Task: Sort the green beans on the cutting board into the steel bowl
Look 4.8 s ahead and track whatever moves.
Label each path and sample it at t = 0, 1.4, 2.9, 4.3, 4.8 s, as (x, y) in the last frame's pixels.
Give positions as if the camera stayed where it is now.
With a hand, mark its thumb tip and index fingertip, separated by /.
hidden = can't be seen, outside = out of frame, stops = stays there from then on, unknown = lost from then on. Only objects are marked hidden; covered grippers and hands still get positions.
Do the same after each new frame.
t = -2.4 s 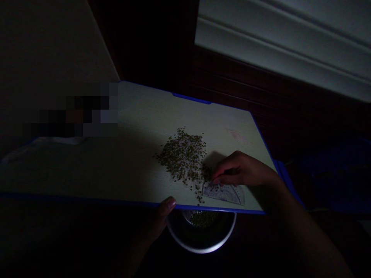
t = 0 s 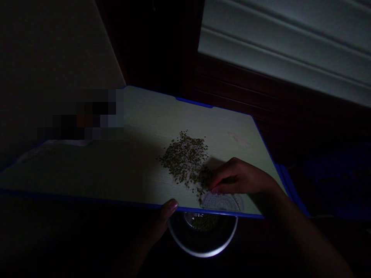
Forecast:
clear plastic protractor: (223, 202) (239, 197) (242, 192) (237, 194) (230, 203)
right hand: (214, 195)/(209, 194) (226, 189)/(224, 190) (232, 183)/(229, 184) (227, 185)/(224, 186) (223, 194)/(219, 196)

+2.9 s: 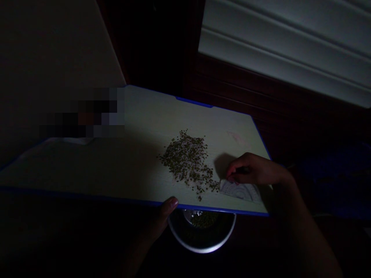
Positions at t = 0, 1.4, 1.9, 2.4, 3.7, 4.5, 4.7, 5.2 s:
clear plastic protractor: (239, 191) (234, 193) (228, 202) (219, 195) (218, 198) (226, 184) (232, 181) (231, 177)
right hand: (230, 183)/(228, 184) (225, 184)/(222, 186) (222, 194)/(218, 196) (211, 187)/(207, 186) (210, 193)/(206, 193) (219, 176)/(216, 177) (223, 173)/(221, 173) (226, 170)/(224, 171)

